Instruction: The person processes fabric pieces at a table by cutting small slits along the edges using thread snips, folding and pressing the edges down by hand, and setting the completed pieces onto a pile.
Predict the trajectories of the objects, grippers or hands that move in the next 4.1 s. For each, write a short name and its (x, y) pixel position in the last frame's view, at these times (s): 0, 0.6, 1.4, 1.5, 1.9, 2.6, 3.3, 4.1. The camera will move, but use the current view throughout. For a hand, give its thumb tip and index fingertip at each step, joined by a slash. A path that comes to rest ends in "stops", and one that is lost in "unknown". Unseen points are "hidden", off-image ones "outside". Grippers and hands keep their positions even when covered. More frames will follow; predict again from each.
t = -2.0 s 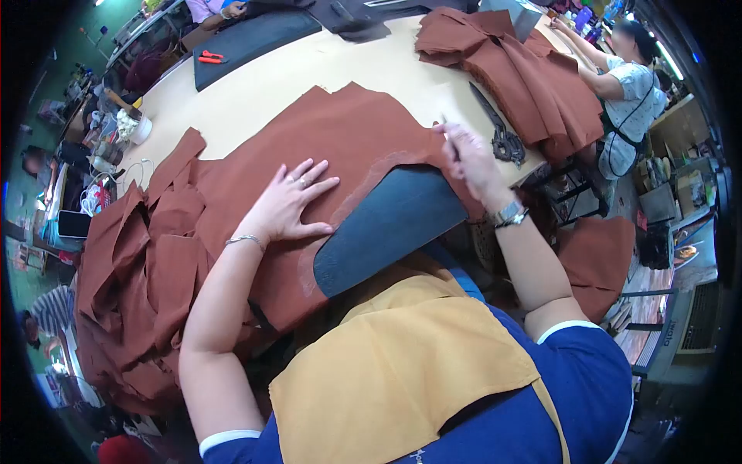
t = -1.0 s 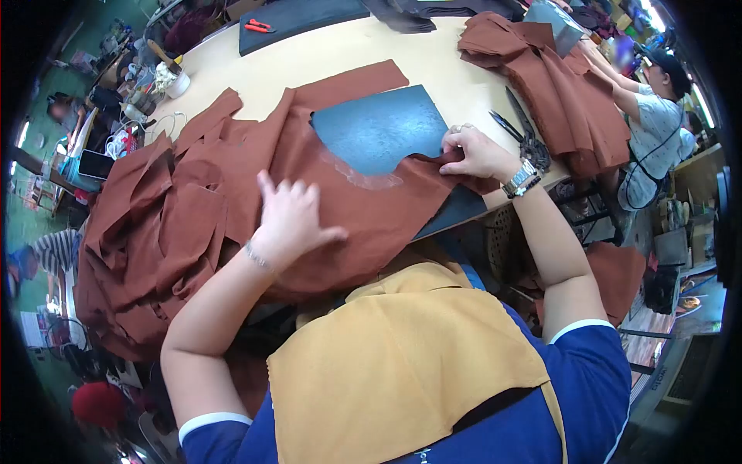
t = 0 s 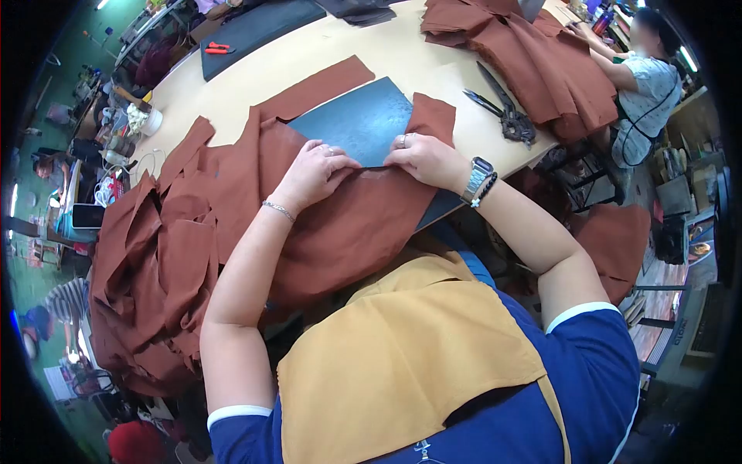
rust-brown fabric piece with U-shaped cutout: (330, 220) (327, 227) (318, 220) (318, 220) (316, 215) (386, 187) (383, 195) (390, 190)
left hand: (349, 171)/(355, 169) (336, 173)/(347, 171) (319, 159)/(328, 156) (319, 159)/(328, 156) (308, 155)/(309, 143) (362, 227)/(346, 177) (304, 201)/(264, 189) (344, 156)/(345, 148)
right hand: (399, 164)/(390, 162) (393, 178)/(377, 168) (374, 180)/(350, 163) (368, 178)/(346, 161) (396, 186)/(386, 174) (392, 121)/(387, 102) (386, 140)/(372, 114) (381, 137)/(368, 119)

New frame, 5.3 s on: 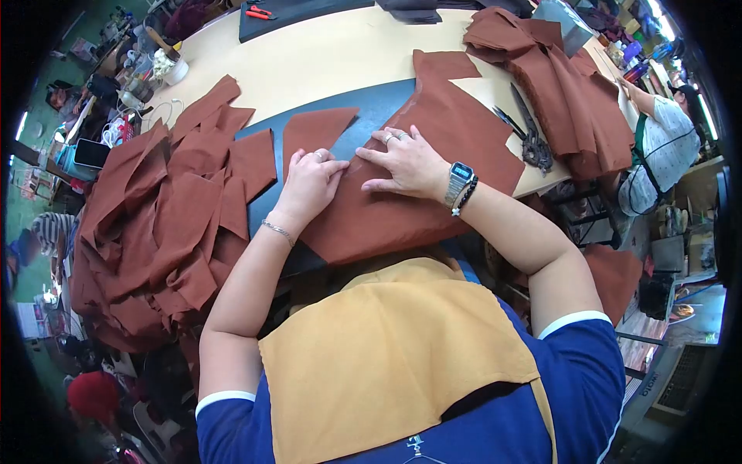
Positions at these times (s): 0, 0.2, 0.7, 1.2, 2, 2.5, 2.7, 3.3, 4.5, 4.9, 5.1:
rust-brown fabric piece with U-shaped cutout: (394, 203) (392, 208) (396, 206) (395, 206) (391, 207) (392, 201) (378, 198) (239, 251) (214, 394) hidden hidden
rust-brown fabric piece with U-shaped cutout: hidden hidden hidden hidden hidden hidden hidden hidden (138, 221) (140, 210) (134, 187)
left hand: (339, 171)/(342, 164) (331, 175)/(331, 168) (320, 177)/(318, 171) (308, 179)/(311, 178) (295, 175)/(300, 174) (291, 184)/(294, 178) (321, 241)/(288, 243) (146, 298)/(152, 280) (159, 358)/(152, 358) (139, 161)/(127, 163) (155, 88)/(152, 95)
right hand: (368, 188)/(365, 147) (359, 197)/(356, 155) (352, 206)/(349, 162) (351, 210)/(343, 166) (348, 219)/(331, 170) (359, 210)/(349, 164) (361, 209)/(354, 157) (322, 203)/(308, 169) (407, 164)/(410, 160) stops

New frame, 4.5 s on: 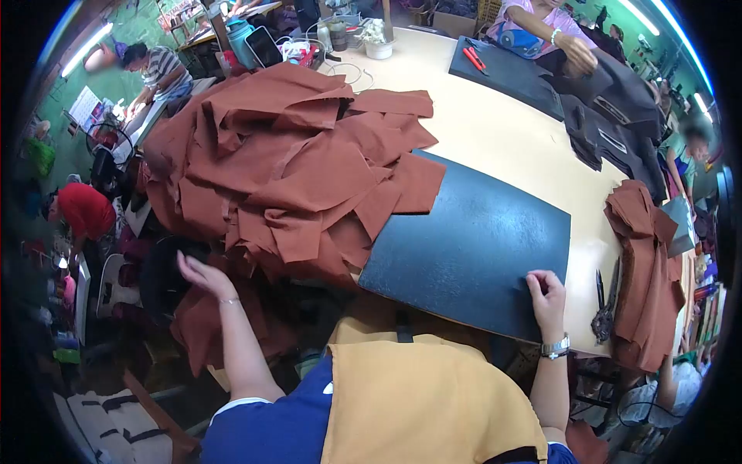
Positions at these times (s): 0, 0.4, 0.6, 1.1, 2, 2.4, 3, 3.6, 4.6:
rust-brown fabric piece with U-shaped cutout: (272, 139) (282, 133) (312, 117) (510, 216) (595, 259) (490, 210) (509, 196) (514, 190) (526, 199)
black thread snips: (599, 289) (599, 289) (599, 289) (599, 289) (599, 289) (599, 289) (599, 289) (599, 289) (509, 271)
left hand: (192, 257)/(184, 251) (320, 97)/(306, 88) (402, 61)/(391, 63) (493, 311)/(504, 290) (477, 272)/(461, 258) (433, 231)/(434, 229) (376, 217)/(396, 232) (432, 216)/(431, 210) (457, 227)/(460, 215)
right hand: (527, 278)/(531, 276) (525, 277)/(529, 277) (530, 276)/(532, 276) (550, 276)/(545, 264) (690, 209)/(690, 187) (522, 228)/(534, 213) (545, 234)/(560, 212) (549, 239)/(562, 219) (519, 250)/(502, 253)

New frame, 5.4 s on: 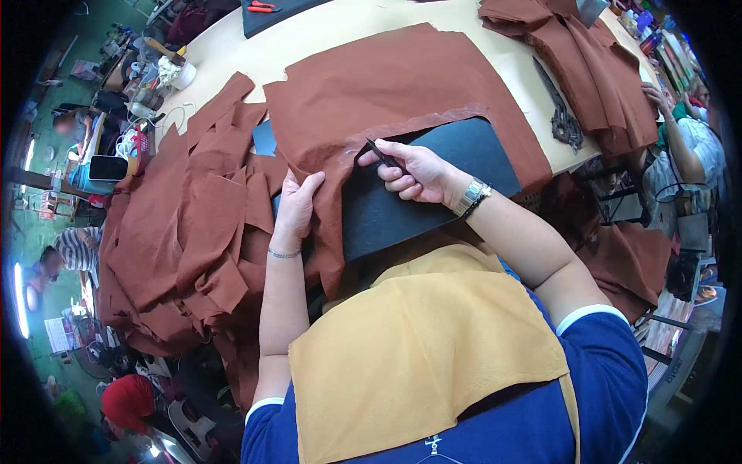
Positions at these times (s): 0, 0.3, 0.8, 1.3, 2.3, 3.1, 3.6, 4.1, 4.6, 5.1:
rust-brown fabric piece with U-shaped cutout: (377, 84) (377, 86) (379, 83) (384, 86) (365, 90) (370, 87) (370, 87) (367, 86) (355, 100) (318, 132)
black thread snips: (385, 157) (385, 159) (385, 159) (391, 163) (478, 145) (464, 121) (459, 116) (460, 118) (524, 92) (535, 93)
left hand: (319, 172)/(313, 148) (319, 172)/(312, 147) (319, 171)/(312, 147) (319, 174)/(310, 150) (399, 134)/(395, 130) (394, 129)/(390, 128) (394, 129)/(390, 129) (393, 129)/(390, 128) (371, 163)/(373, 116) (341, 144)/(314, 93)
right hand: (380, 142)/(365, 164) (383, 146)/(369, 167) (379, 144)/(367, 167) (385, 148)/(375, 169) (470, 113)/(454, 125) (462, 106)/(447, 116) (460, 105)/(445, 114) (460, 106)/(445, 115) (513, 81)/(515, 84) (426, 164)/(431, 119)

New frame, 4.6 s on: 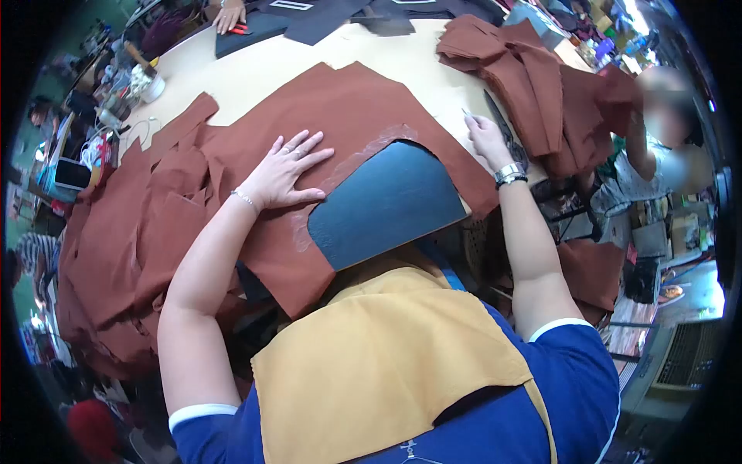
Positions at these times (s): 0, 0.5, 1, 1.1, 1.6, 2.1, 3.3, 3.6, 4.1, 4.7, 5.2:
rust-brown fabric piece with U-shaped cutout: (313, 130) (276, 159) (296, 213) (302, 191) (306, 185) (320, 199) (312, 204) (309, 200) (306, 194) (380, 194) (392, 205)
left hand: (324, 191)/(328, 146) (298, 172)/(276, 121) (362, 204)/(348, 165) (377, 199)/(362, 169) (381, 191)/(364, 167) (353, 164)/(360, 165) (330, 148)/(340, 149) (329, 146)/(340, 147) (310, 169)/(295, 136) (388, 251)/(368, 196) (349, 179)/(352, 162)
right hand: (463, 114)/(465, 117) (376, 192)/(383, 150) (459, 141)/(456, 133) (476, 117)/(470, 103) (394, 176)/(384, 164) (401, 174)/(393, 170) (378, 182)/(365, 159) (373, 176)/(355, 155) (422, 183)/(418, 177) (400, 141)/(397, 129) (396, 150)/(387, 137)

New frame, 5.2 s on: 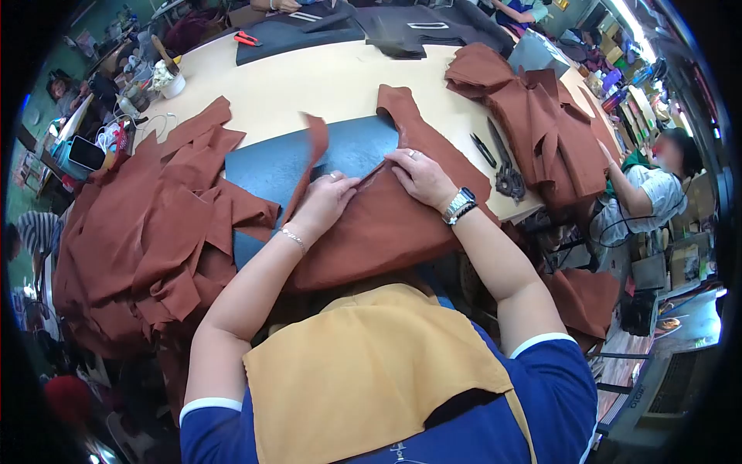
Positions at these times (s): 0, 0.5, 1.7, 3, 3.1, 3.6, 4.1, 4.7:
rust-brown fabric piece with U-shaped cutout: (388, 220) (385, 226) (375, 232) (368, 238) (371, 237) (368, 241) (366, 241) (361, 242)
left hand: (350, 192)/(354, 176) (334, 210)/(336, 203) (319, 216)/(322, 209) (335, 217)/(327, 197) (333, 221)/(322, 201) (318, 230)/(299, 213) (304, 217)/(304, 207) (292, 219)/(297, 213)
right hand: (397, 168)/(389, 155) (382, 201)/(377, 170) (359, 219)/(354, 185) (339, 238)/(343, 194) (340, 238)/(343, 193) (338, 239)/(343, 194) (338, 239)/(344, 195) (328, 244)/(328, 204)

